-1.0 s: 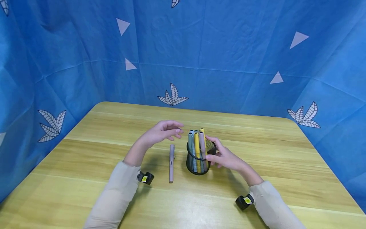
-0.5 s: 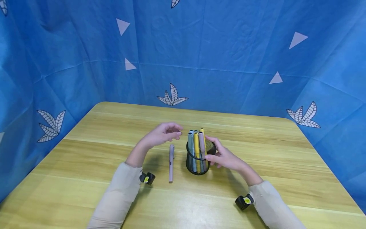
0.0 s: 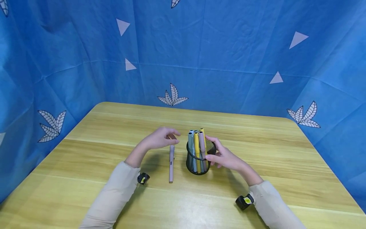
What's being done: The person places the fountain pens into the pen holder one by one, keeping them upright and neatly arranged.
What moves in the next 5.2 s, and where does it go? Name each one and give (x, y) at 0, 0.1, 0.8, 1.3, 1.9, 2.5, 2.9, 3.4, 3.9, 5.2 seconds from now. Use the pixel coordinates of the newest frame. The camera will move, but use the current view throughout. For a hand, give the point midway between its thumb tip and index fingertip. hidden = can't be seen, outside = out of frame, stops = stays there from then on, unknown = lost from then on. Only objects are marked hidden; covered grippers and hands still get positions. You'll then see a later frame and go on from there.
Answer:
pale purple fountain pen: (172, 163) (172, 163) (172, 163) (172, 163) (172, 163) (173, 162) (173, 162) (172, 162) (170, 162) (169, 156)
left hand: (181, 139) (181, 140) (177, 146) (176, 148) (176, 151) (177, 151) (177, 152) (176, 152) (175, 152) (176, 145)

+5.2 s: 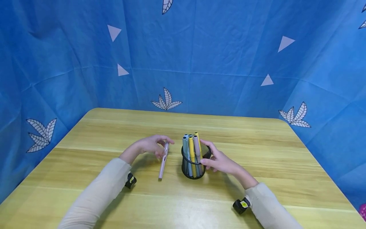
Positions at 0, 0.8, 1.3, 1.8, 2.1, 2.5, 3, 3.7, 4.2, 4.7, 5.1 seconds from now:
pale purple fountain pen: (164, 160) (168, 154) (169, 151) (171, 146) (174, 142) (176, 137) (182, 132) (190, 132) (198, 138) (202, 141) (203, 149)
left hand: (171, 150) (173, 143) (174, 138) (176, 133) (178, 128) (179, 124) (183, 119) (192, 122) (201, 129) (205, 132) (205, 135)

